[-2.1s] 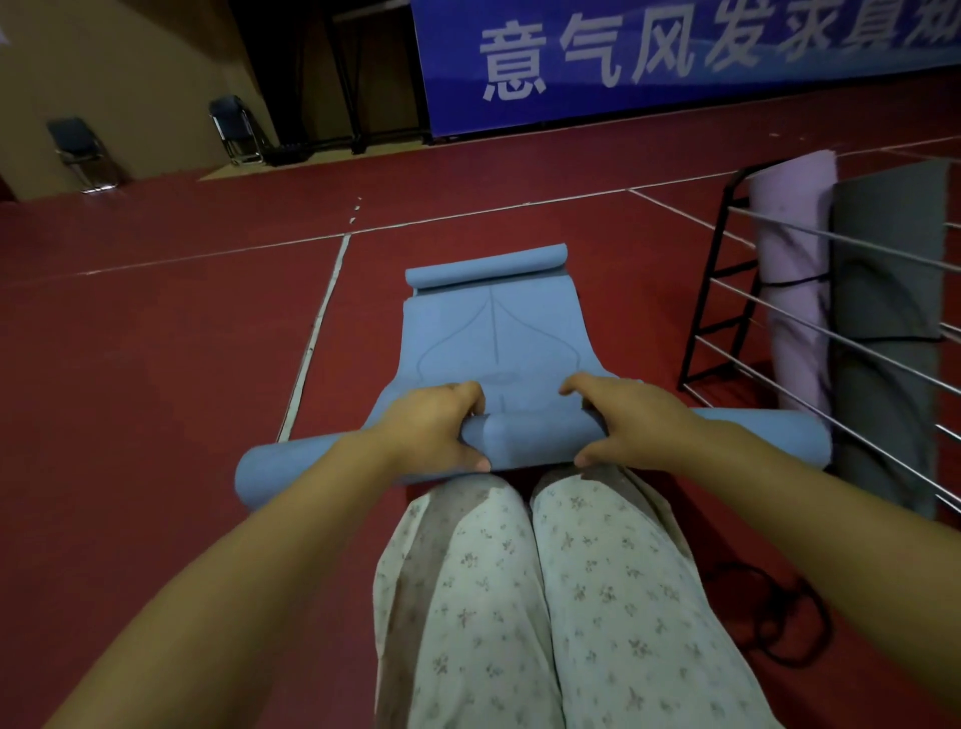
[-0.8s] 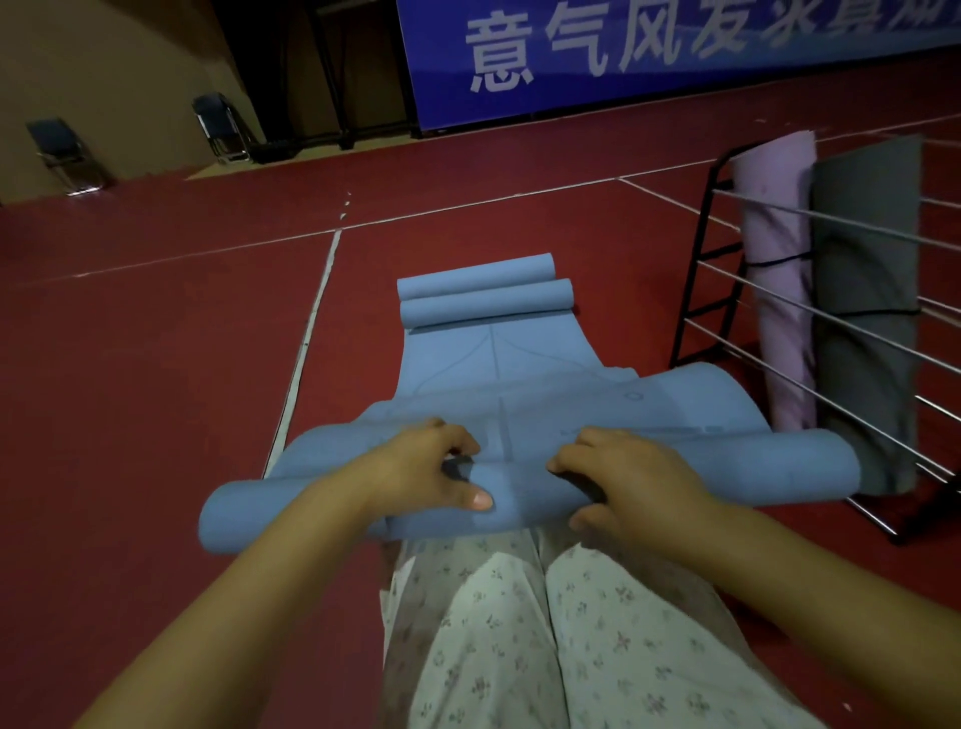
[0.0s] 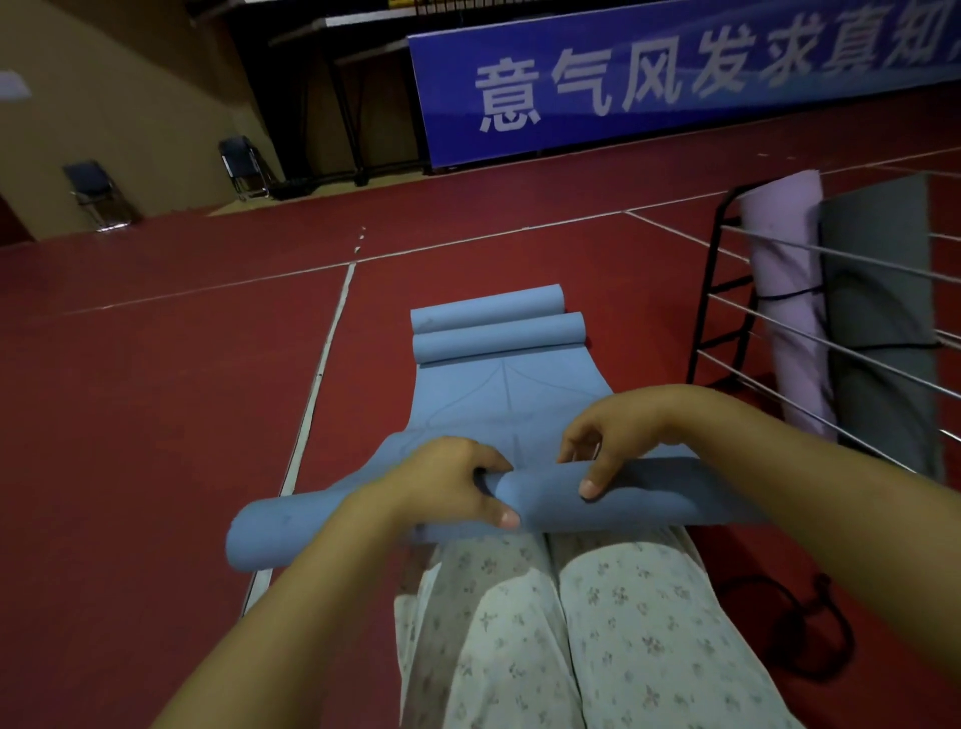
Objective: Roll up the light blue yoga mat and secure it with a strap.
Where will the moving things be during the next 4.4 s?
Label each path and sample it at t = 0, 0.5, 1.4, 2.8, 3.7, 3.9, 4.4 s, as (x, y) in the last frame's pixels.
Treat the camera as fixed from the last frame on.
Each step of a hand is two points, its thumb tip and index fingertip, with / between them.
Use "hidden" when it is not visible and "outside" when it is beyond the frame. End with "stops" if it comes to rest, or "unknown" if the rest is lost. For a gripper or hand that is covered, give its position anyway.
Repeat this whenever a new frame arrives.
light blue yoga mat: (538, 496) (541, 483) (534, 457) (532, 451) (560, 557) (565, 588) (554, 551)
left hand: (518, 520)/(515, 477) (514, 477)/(511, 470) (513, 483)/(511, 423) (506, 485)/(507, 427) (509, 602)/(493, 529) (513, 634)/(505, 567) (507, 551)/(513, 525)
right hand: (581, 496)/(560, 469) (581, 520)/(559, 450) (572, 465)/(559, 442) (554, 473)/(558, 423) (608, 600)/(596, 517) (618, 643)/(605, 558) (607, 569)/(565, 496)

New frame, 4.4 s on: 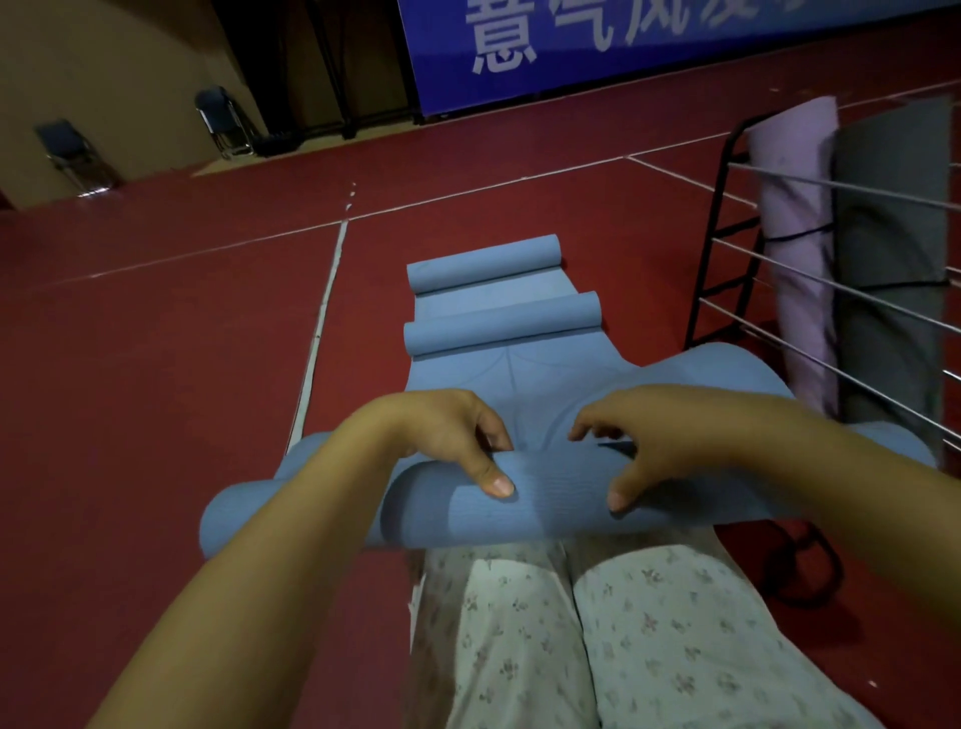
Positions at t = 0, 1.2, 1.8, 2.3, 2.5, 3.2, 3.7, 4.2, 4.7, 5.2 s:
light blue yoga mat: (553, 491) (553, 439) (551, 426) (546, 411) (545, 402) (543, 395) (539, 394) (552, 398) (574, 540) (569, 501)
left hand: (506, 493)/(512, 469) (530, 455)/(533, 404) (527, 413)/(529, 391) (522, 462)/(518, 384) (524, 436)/(523, 363) (526, 410)/(524, 367) (511, 432)/(508, 370) (508, 433)/(503, 370) (528, 586)/(536, 507) (493, 590)/(537, 487)
right hand: (605, 506)/(564, 439) (576, 453)/(532, 396) (580, 501)/(565, 407) (560, 438)/(544, 370) (563, 424)/(545, 372) (581, 456)/(552, 372) (564, 413)/(538, 355) (592, 429)/(545, 352) (628, 594)/(567, 492) (620, 510)/(564, 455)

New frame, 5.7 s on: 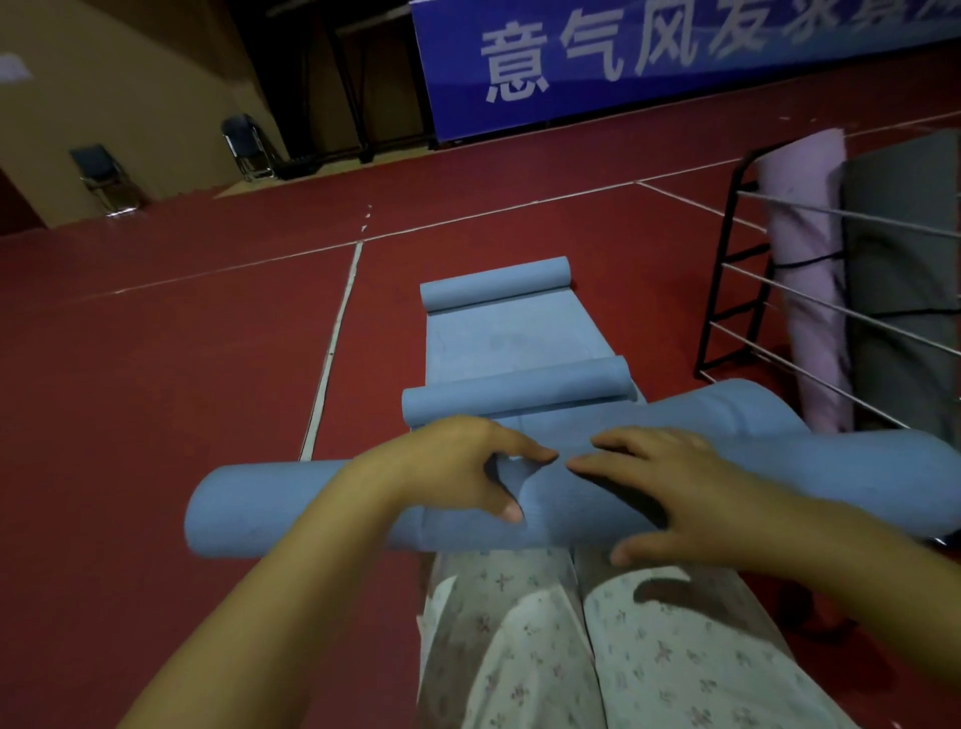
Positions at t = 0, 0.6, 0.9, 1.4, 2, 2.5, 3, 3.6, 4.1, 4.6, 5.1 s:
light blue yoga mat: (563, 501) (569, 470) (561, 459) (561, 441) (556, 426) (554, 423) (586, 519) (570, 535) (556, 512) (565, 487) (549, 461)
left hand: (520, 513)/(557, 447) (522, 533)/(554, 439) (527, 491)/(554, 409) (518, 458)/(548, 397) (507, 454)/(524, 395) (517, 461)/(526, 387) (534, 566)/(552, 462) (527, 553)/(546, 488) (526, 489)/(520, 421) (549, 508)/(551, 441) (543, 448)/(544, 410)
right hand: (605, 557)/(559, 454) (595, 503)/(554, 418) (588, 475)/(549, 410) (587, 493)/(574, 415) (576, 446)/(558, 380) (590, 468)/(537, 378) (655, 575)/(568, 455) (623, 559)/(557, 464) (598, 556)/(546, 471) (587, 492)/(540, 432) (578, 468)/(534, 418)

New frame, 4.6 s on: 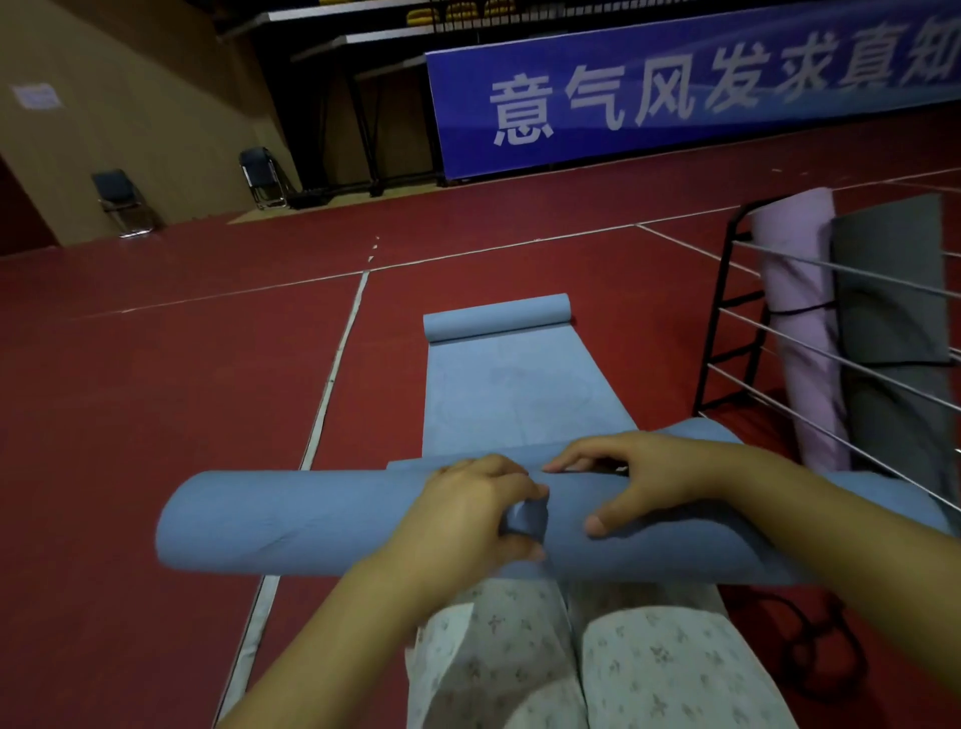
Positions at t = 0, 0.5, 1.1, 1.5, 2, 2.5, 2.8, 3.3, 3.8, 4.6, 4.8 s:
light blue yoga mat: (562, 526) (547, 499) (557, 480) (551, 466) (551, 452) (542, 448) (548, 449) (582, 584) (560, 541) (537, 505) (540, 490)
left hand: (545, 547)/(548, 479) (540, 486)/(542, 447) (539, 497)/(537, 451) (532, 493)/(535, 417) (529, 456)/(529, 406) (512, 497)/(508, 414) (517, 485)/(507, 410) (541, 670)/(528, 541) (548, 570)/(558, 486) (534, 480)/(529, 448) (533, 470)/(516, 420)
right hand: (583, 532)/(538, 470) (575, 508)/(533, 456) (564, 490)/(537, 438) (551, 446)/(536, 414) (559, 480)/(536, 413) (566, 492)/(537, 407) (574, 479)/(544, 407) (636, 656)/(583, 532) (592, 545)/(559, 484) (576, 532)/(545, 454) (569, 496)/(542, 436)

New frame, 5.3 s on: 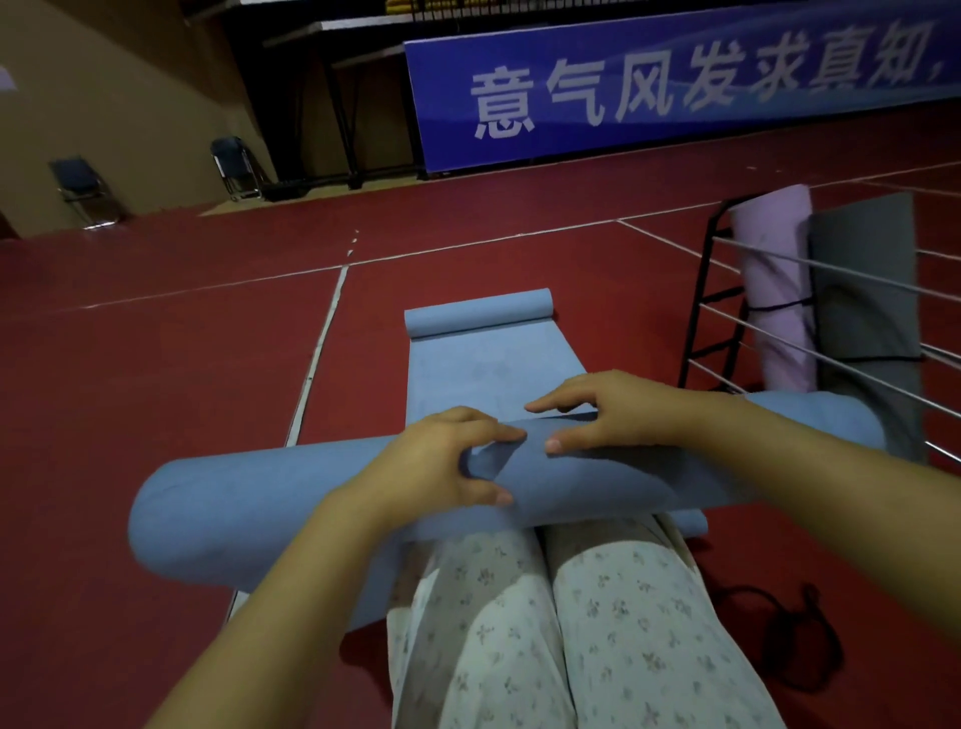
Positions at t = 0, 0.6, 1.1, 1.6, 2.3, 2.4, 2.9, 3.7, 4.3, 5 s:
light blue yoga mat: (526, 473) (523, 455) (517, 449) (516, 448) (563, 585) (563, 614) (556, 548) (531, 502) (526, 473) (519, 451)
left hand: (512, 499)/(527, 428) (499, 470)/(504, 401) (491, 486)/(489, 403) (479, 493)/(484, 402) (495, 659)/(518, 505) (511, 683)/(535, 526) (510, 612)/(540, 494) (495, 490)/(525, 436) (509, 512)/(527, 422) (500, 449)/(512, 393)
right hand: (545, 446)/(522, 406) (544, 478)/(512, 411) (535, 449)/(506, 394) (559, 490)/(513, 399) (642, 666)/(569, 517) (643, 696)/(562, 550) (623, 570)/(542, 484) (566, 537)/(523, 447) (552, 456)/(521, 411) (541, 478)/(514, 408)

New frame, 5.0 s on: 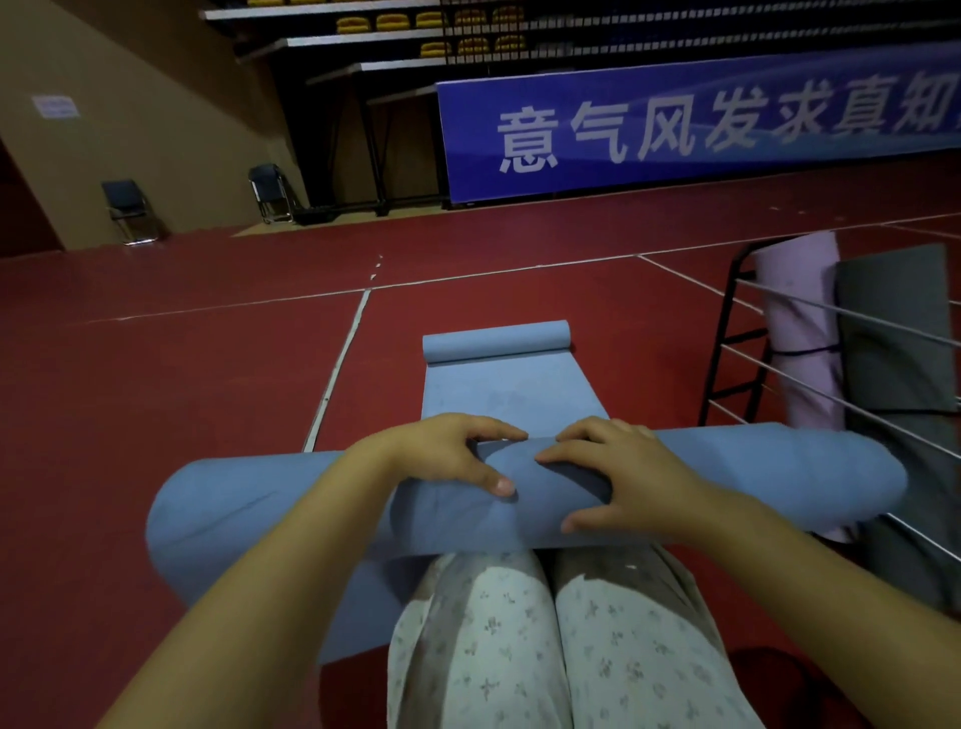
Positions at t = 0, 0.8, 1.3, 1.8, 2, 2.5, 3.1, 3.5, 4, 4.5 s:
light blue yoga mat: (535, 493) (529, 487) (572, 621) (556, 609) (550, 598) (527, 568) (515, 528) (513, 521) (532, 630) (511, 597)
left hand: (516, 490)/(529, 432) (488, 539)/(498, 442) (517, 714)/(540, 548) (512, 659)/(536, 535) (505, 619)/(532, 524) (506, 547)/(512, 465) (476, 611)/(499, 464) (471, 580)/(497, 454) (488, 717)/(525, 544) (467, 512)/(460, 509)
right hand: (556, 523)/(531, 449) (558, 532)/(533, 436) (638, 717)/(593, 539) (602, 658)/(546, 532) (597, 619)/(533, 489) (550, 607)/(508, 502) (536, 509)/(509, 457) (535, 591)/(492, 468) (588, 716)/(527, 558) (547, 654)/(496, 519)

